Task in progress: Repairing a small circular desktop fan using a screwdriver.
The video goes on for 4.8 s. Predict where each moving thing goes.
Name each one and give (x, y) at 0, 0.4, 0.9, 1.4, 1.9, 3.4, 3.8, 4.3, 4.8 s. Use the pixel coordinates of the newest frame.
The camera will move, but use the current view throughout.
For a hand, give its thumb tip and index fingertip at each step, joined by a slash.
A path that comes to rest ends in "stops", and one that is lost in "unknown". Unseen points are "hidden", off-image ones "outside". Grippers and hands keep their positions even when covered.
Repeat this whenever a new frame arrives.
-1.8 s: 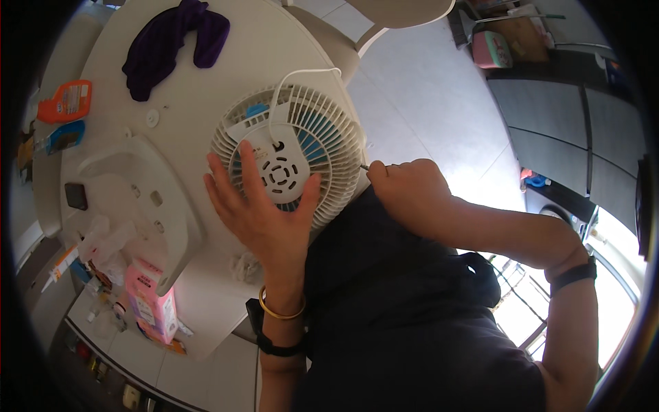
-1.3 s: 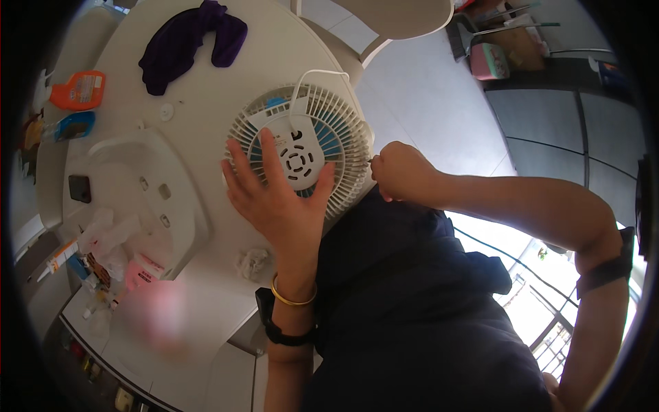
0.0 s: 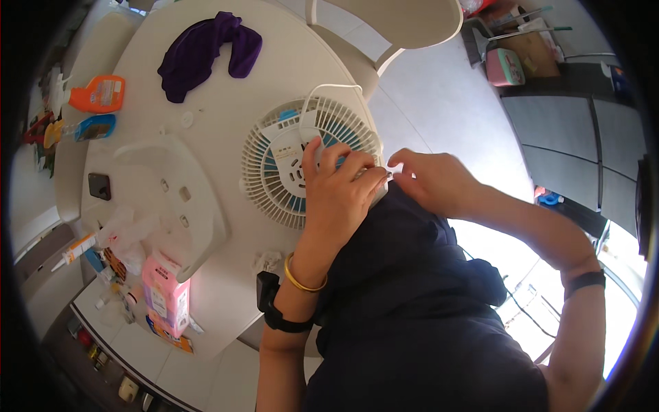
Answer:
left hand: (381, 179)/(380, 173) (373, 177)/(375, 162) (350, 173)/(354, 143) (350, 178)/(358, 150) (352, 177)/(358, 149) (353, 176)/(362, 150) (355, 175)/(366, 149) (359, 177)/(369, 155) (361, 174)/(367, 150)
right hand: (396, 176)/(403, 169) (396, 180)/(404, 175) (381, 171)/(399, 184) (378, 170)/(397, 196) (381, 181)/(384, 166) (384, 170)/(397, 188) (388, 173)/(382, 169) (388, 182)/(400, 172) (388, 179)/(397, 173)

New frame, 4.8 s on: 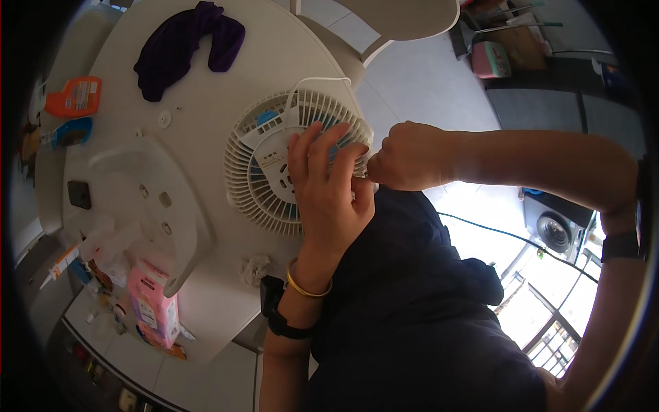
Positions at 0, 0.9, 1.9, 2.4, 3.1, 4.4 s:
left hand: (354, 174)/(362, 149) (332, 174)/(345, 138) (339, 166)/(346, 134) (352, 155)/(348, 137) (345, 159)/(346, 139) (343, 164)/(347, 141)
right hand: (381, 177)/(390, 171) (369, 177)/(393, 176) (367, 157)/(386, 179) (377, 149)/(382, 192) (380, 151)/(388, 175) (377, 179)/(395, 162)

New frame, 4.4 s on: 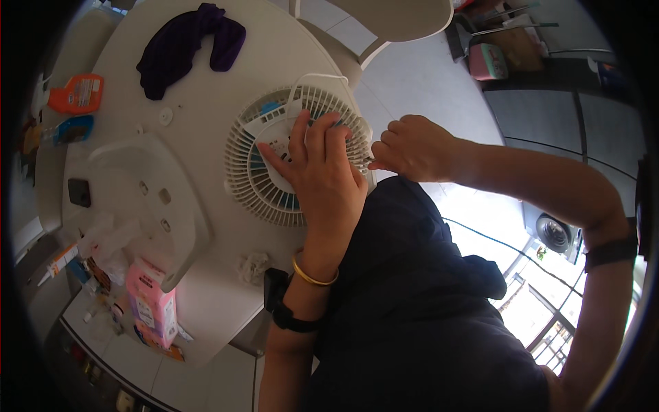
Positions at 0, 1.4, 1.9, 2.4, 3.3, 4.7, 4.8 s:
small metal screwdriver: (370, 161) hidden (402, 149) (385, 187) (381, 156) stops
left hand: (341, 159)/(345, 135) (338, 150)/(345, 134) (314, 164)/(305, 130) (329, 174)/(289, 135) (342, 177)/(279, 142) (351, 177)/(288, 142) (351, 177)/(289, 143)
right hand: (375, 173)/(393, 156) (367, 158)/(389, 167) (409, 164)/(420, 171) (397, 196)/(397, 176) (392, 167)/(402, 165) (382, 154)/(396, 180) (381, 152)/(391, 185)

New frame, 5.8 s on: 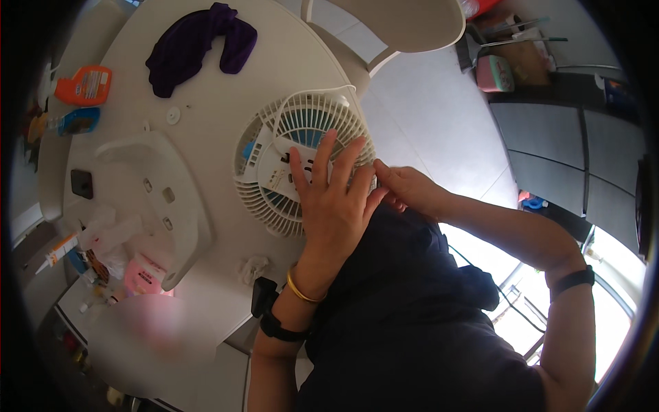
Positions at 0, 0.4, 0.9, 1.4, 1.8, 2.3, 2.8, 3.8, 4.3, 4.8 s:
small metal screwdriver: hidden hidden hidden (377, 163) (381, 166) (392, 158) (376, 167) (373, 169) (379, 163) (383, 161)
left hand: (379, 190)/(369, 174) (384, 188)/(363, 169) (395, 195)/(363, 163) (386, 194)/(364, 157) (380, 189)/(364, 156) (370, 187)/(365, 160) stops
right hand: (373, 160)/(380, 196) (394, 184)/(378, 168) (386, 177)/(395, 170) (380, 174)/(397, 177) (379, 165)/(394, 182) (377, 166)/(400, 181) (396, 182)/(397, 168) (383, 187)/(389, 179) (395, 176)/(392, 161) (390, 171)/(413, 167)

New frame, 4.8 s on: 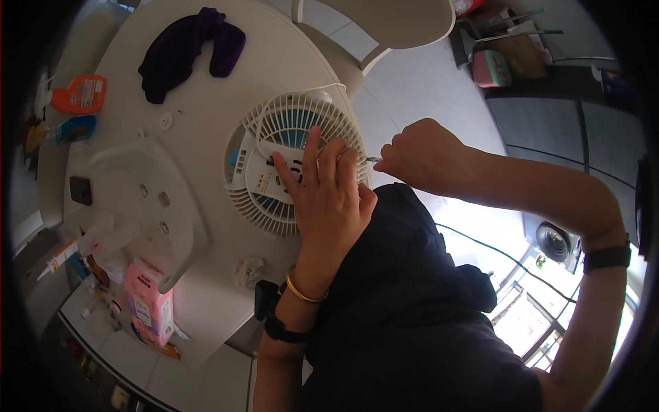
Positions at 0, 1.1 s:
right hand: (381, 170)/(406, 165) (369, 180)/(385, 170)

